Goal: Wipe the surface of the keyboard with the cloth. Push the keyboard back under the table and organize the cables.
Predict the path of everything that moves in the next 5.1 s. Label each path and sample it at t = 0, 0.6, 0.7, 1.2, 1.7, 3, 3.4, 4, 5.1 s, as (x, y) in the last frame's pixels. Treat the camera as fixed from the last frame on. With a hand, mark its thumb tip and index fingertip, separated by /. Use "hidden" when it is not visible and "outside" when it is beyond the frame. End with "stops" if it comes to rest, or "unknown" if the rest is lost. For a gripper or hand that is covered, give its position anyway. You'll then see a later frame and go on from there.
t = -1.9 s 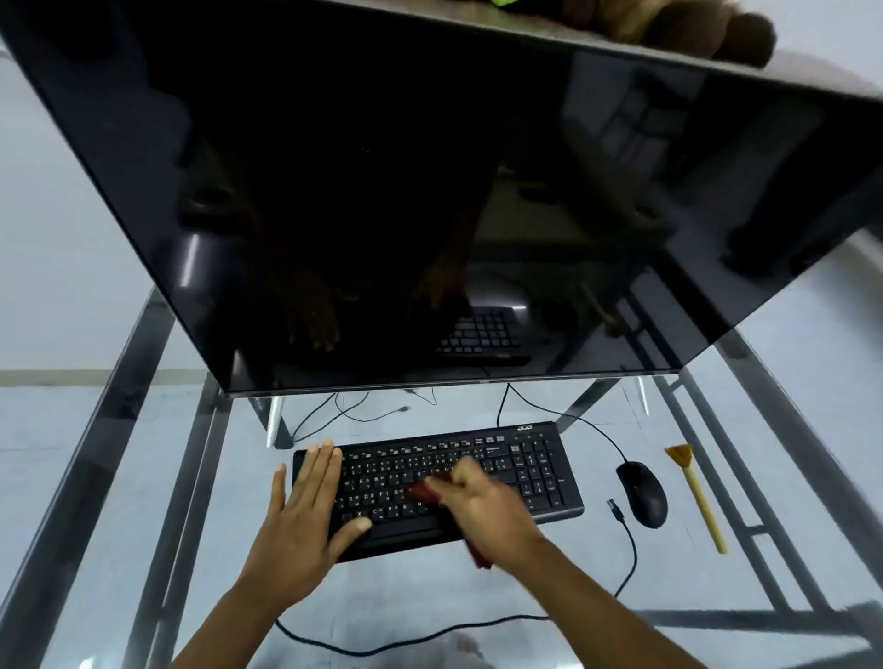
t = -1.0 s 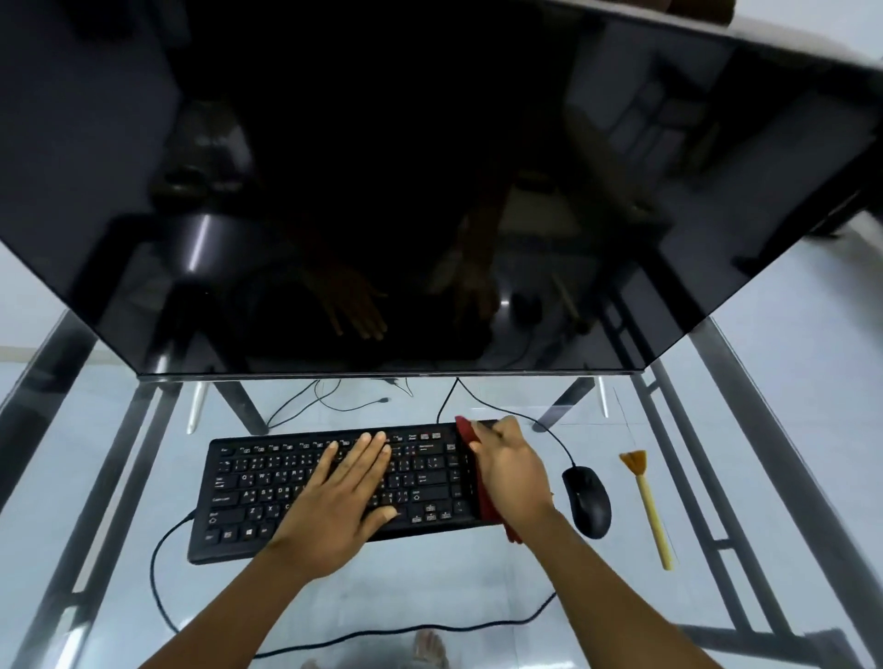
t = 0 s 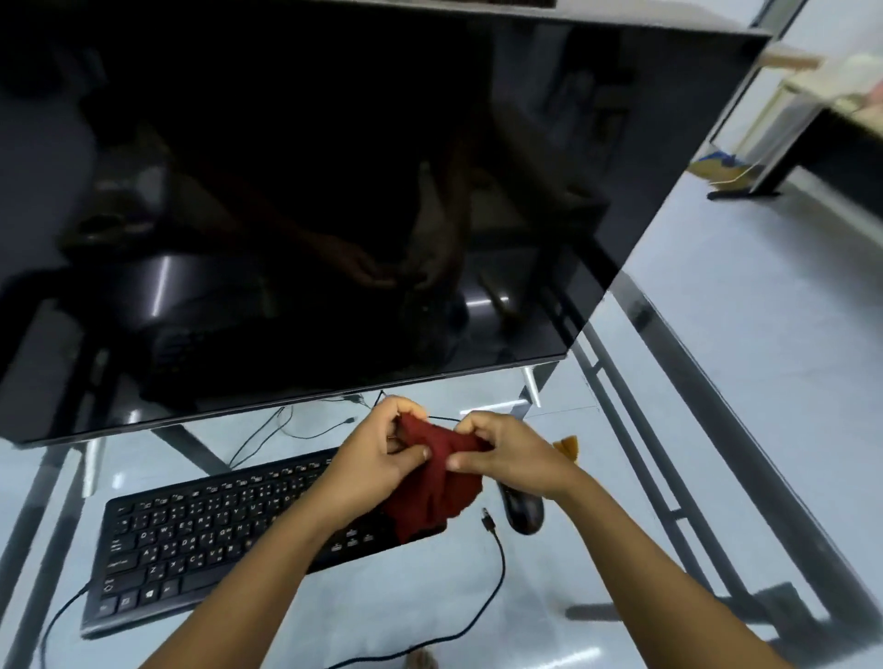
black keyboard: (262, 532) (262, 532) (262, 532) (262, 532) (353, 492) (288, 424) (278, 419) (277, 443) (277, 443)
red cloth: (432, 476) (700, 507) (677, 510) (661, 495) stops
black computer mouse: (521, 506) (521, 506) (521, 506) (521, 506) (521, 506) (521, 506) (521, 506) (510, 478) (518, 382)
left hand: (426, 449)/(431, 420) (667, 481)/(650, 470) (657, 478)/(637, 462) (638, 464)/(632, 420) (386, 448)/(357, 407) (212, 474)/(150, 453) (211, 472)/(146, 452) (293, 466)/(271, 433) (406, 455)/(387, 421)
right hand: (446, 461)/(457, 452) (701, 472)/(707, 464) (679, 476)/(684, 467) (669, 450)/(674, 422) (480, 457)/(491, 421) (399, 448)/(417, 414) (398, 444)/(416, 412) (506, 494)/(511, 464) (516, 403)/(525, 371)

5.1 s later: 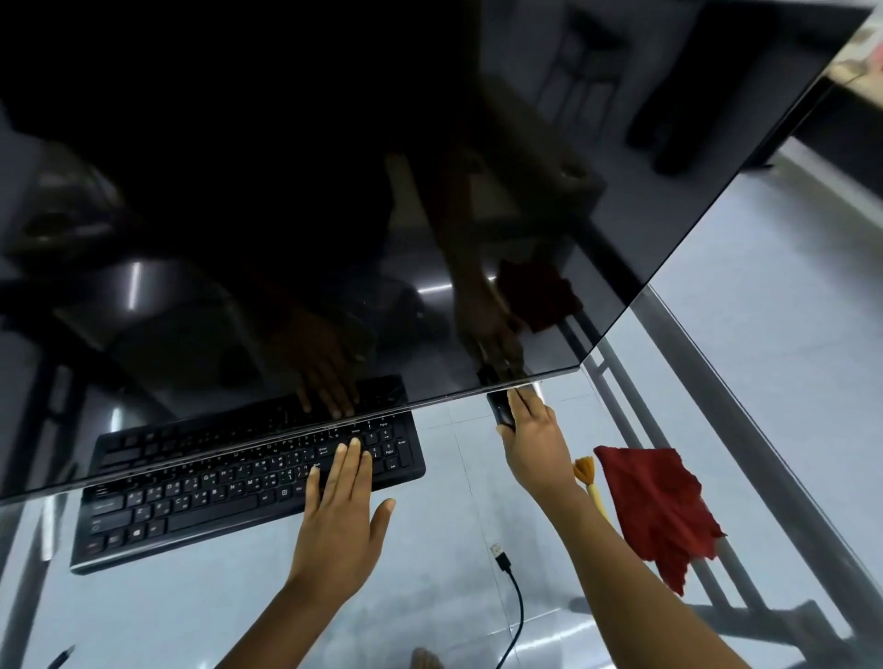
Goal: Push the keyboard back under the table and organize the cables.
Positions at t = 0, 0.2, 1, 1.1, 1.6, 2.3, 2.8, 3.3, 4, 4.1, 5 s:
black USB cable: (520, 614) (520, 614) outside outside outside outside hidden hidden hidden outside (180, 482)
left hand: (387, 499)/(363, 459) (388, 495)/(364, 455) (177, 594)/(160, 570) (93, 651)/(70, 639) outside unknown
right hand: (504, 425)/(511, 388) (512, 425)/(514, 388) (269, 541)/(250, 509) (215, 571)/(196, 538) outside/(21, 626) outside/(32, 475) unknown

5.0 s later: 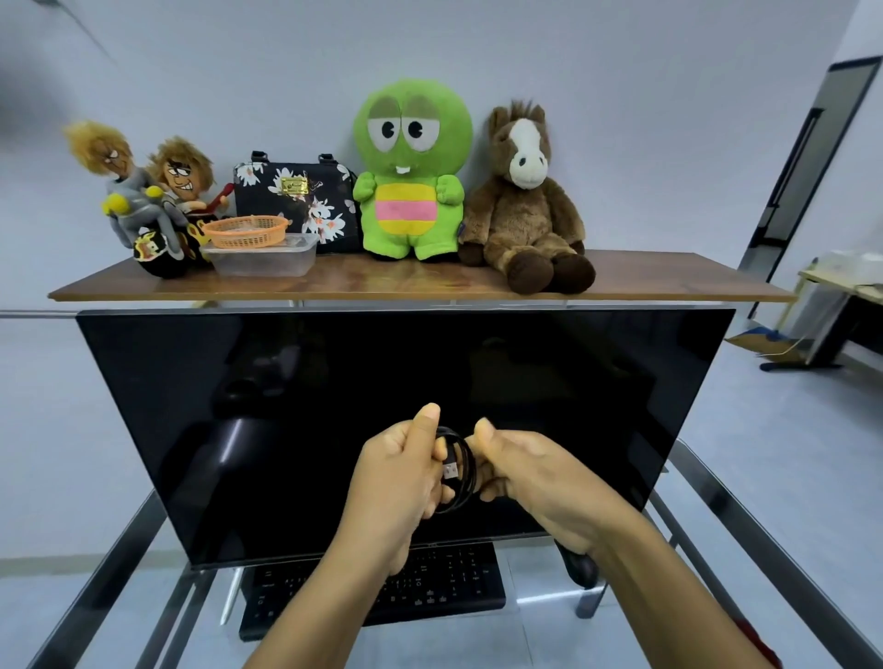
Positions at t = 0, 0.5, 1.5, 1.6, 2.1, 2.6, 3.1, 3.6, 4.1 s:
red cloth: (756, 641) (756, 641) (756, 641) (756, 641) (756, 641) (756, 641) (731, 664) (761, 571) (824, 379)
black USB cable: (453, 469) (475, 502) (526, 578) (528, 583) (530, 564) (533, 576) (533, 576) (533, 576) hidden
small yellow brush: outside outside outside outside outside outside outside (714, 586) (790, 425)
left hand: (434, 403)/(447, 455) (470, 480)/(491, 459) (511, 578)/(510, 586) (512, 587)/(514, 593) (527, 570)/(529, 577) (582, 603)/(572, 618) (689, 652)/(675, 656) (699, 565)/(698, 582) (777, 406)/(773, 418)
right hand: (466, 427)/(446, 466) (481, 452)/(471, 498) (543, 578)/(551, 574) (545, 579)/(553, 579) (556, 575)/(550, 578) (693, 588)/(691, 580) (730, 641)/(747, 649) (752, 550)/(751, 551) (814, 340)/(818, 342)

